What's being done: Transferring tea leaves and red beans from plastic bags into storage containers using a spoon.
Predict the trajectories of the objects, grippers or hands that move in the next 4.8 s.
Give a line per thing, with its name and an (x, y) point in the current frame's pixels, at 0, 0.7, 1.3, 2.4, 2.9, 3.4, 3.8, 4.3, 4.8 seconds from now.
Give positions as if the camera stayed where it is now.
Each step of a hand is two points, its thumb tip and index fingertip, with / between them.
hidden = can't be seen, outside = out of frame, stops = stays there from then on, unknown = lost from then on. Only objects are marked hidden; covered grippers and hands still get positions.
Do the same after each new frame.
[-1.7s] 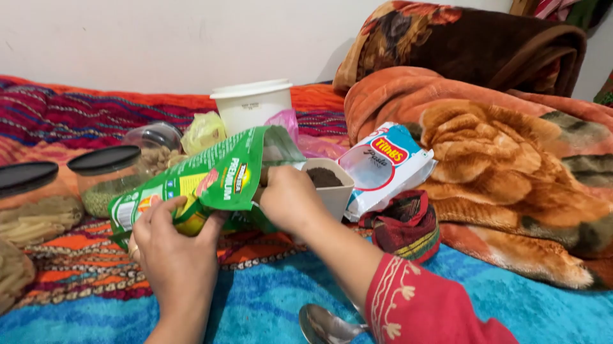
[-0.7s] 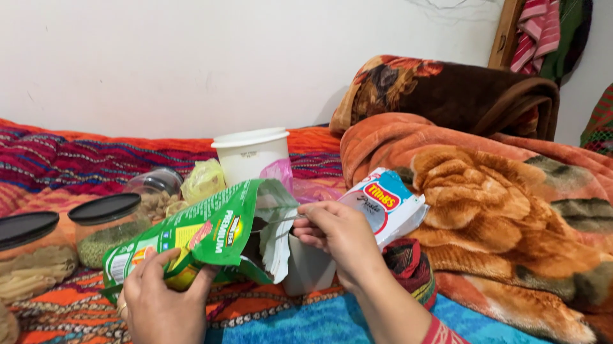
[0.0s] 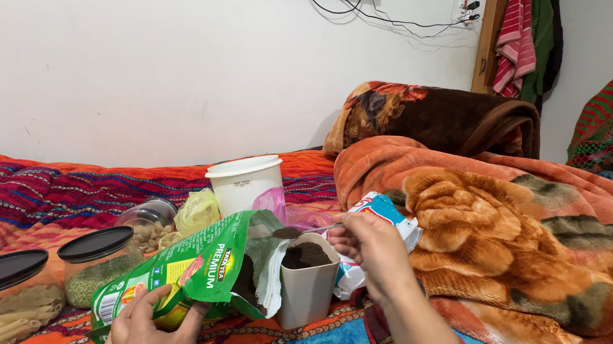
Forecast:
small metal spoon: (306, 230) (321, 225) hidden (261, 263) (273, 258) (317, 229) (318, 241) (261, 266) (259, 269)
right hand: (342, 217)/(333, 221) (345, 213)/(341, 217) (248, 271)/(253, 271) (286, 248)/(274, 256) (306, 236)/(293, 245) (353, 215)/(343, 219) (334, 230)/(333, 230) (276, 259)/(274, 258) (253, 284)/(253, 295)

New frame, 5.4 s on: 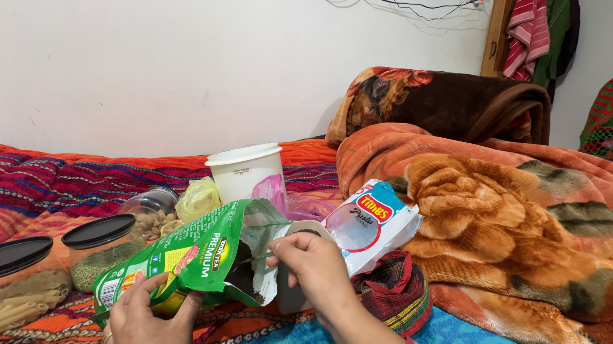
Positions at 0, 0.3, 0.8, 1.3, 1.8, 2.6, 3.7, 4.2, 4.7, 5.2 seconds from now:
small metal spoon: (259, 256) (264, 248) (298, 218) (316, 230) (267, 240) (248, 260) (300, 217) (320, 229) (252, 245) (259, 241)
right hand: (273, 242)/(271, 251) (289, 229)/(287, 239) (336, 204)/(327, 209) (327, 220)/(326, 217) (284, 235)/(281, 230) (269, 252)/(258, 253) (339, 207)/(330, 209) (343, 221)/(335, 217) (264, 243)/(261, 234) (242, 271)/(239, 271)

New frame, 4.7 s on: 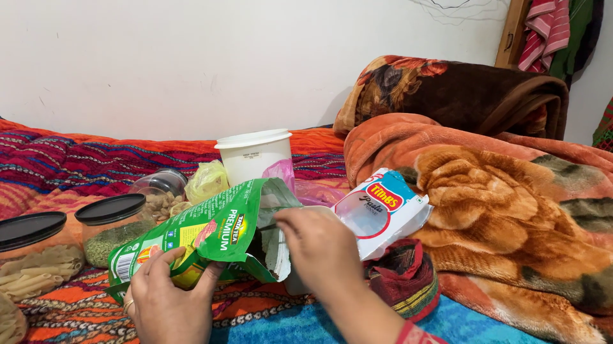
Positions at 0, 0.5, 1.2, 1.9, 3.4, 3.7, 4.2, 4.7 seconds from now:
small metal spoon: (268, 226) (275, 223) (284, 219) (337, 203) hidden hidden (280, 225) (293, 213)
right hand: (280, 225)/(277, 216) (257, 252)/(253, 253) (312, 211)/(307, 211) (368, 193)/(364, 196) (249, 242)/(253, 243) (258, 238)/(250, 240) (301, 213)/(298, 218) (327, 201)/(326, 208)

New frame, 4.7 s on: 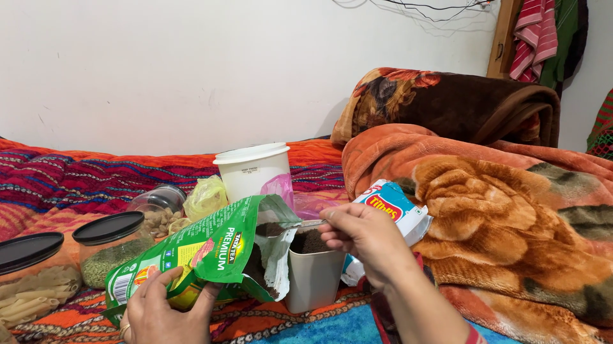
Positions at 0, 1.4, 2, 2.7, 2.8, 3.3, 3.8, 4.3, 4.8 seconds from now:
green Tata Tea Premium pouch: (202, 255) (200, 255) (199, 255) (201, 255) (200, 254) (200, 256) (200, 257) (204, 259) (183, 225)
small metal spoon: (290, 226) (316, 229) (315, 235) hidden hidden hidden hidden hidden hidden
left hand: (218, 278)/(179, 273) (217, 279)/(177, 272) (217, 280)/(177, 271) (214, 285)/(176, 272) (213, 285)/(176, 273) (213, 283)/(176, 274) (216, 282)/(175, 273) (211, 296)/(234, 251) (162, 175)/(156, 176)
right hand: (324, 213)/(323, 220) (319, 213)/(320, 200) (318, 226)/(320, 225) (303, 240)/(310, 227) (304, 239)/(309, 229) (312, 238)/(316, 238) (322, 235)/(320, 232) (325, 236)/(317, 229) (328, 236)/(318, 230)

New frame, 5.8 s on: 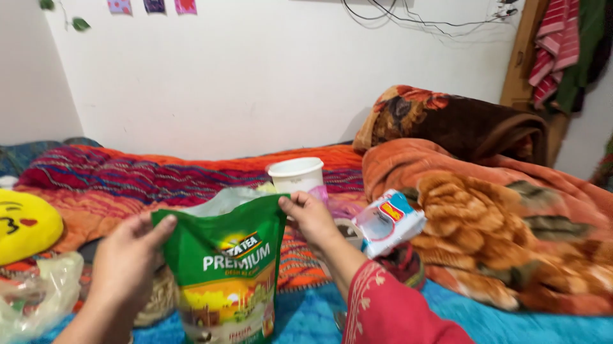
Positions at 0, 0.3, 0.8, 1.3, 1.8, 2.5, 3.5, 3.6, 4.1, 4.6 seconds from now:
green Tata Tea Premium pouch: (228, 272) (239, 283) (242, 299) (245, 308) (256, 328) (260, 326) (256, 327) (255, 327) stops
left hand: (173, 219)/(176, 216) (167, 224)/(157, 220) (170, 240)/(169, 235) (167, 257)/(166, 253) (301, 254)/(297, 227) (310, 252)/(309, 246) (292, 258)/(284, 246) (283, 258)/(278, 248) (282, 257)/(280, 250) (272, 258)/(272, 250)
right hand: (280, 199)/(290, 208) (310, 197)/(316, 208) (289, 216)/(291, 216) (308, 226)/(308, 230) (312, 235)/(311, 239) (324, 242)/(324, 248) (322, 242)/(323, 250) (322, 243)/(322, 250) stops

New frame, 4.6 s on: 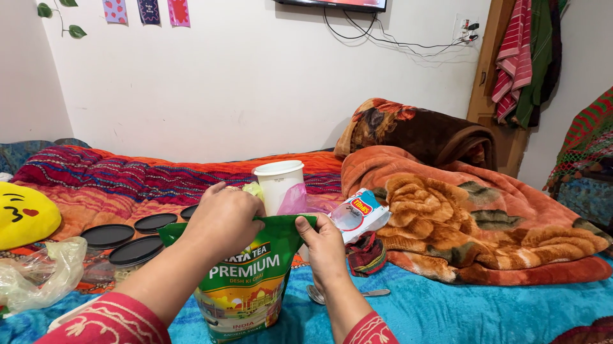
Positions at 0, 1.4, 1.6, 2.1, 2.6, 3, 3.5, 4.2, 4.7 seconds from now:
left hand: (258, 225)/(258, 221) (258, 228)/(256, 220) (259, 226)/(255, 220) (248, 226)/(245, 220) (248, 229)/(244, 222) (243, 229)/(240, 223) (236, 229)/(231, 224) (224, 230)/(221, 225) (225, 227)/(223, 225)
right hand: (298, 214)/(296, 221) (300, 215)/(298, 223) (300, 215)/(299, 224) (300, 215)/(299, 223) (297, 217)/(296, 225) (298, 218)/(297, 224) (298, 218)/(297, 224) (296, 217)/(294, 224) (251, 221)/(262, 205)

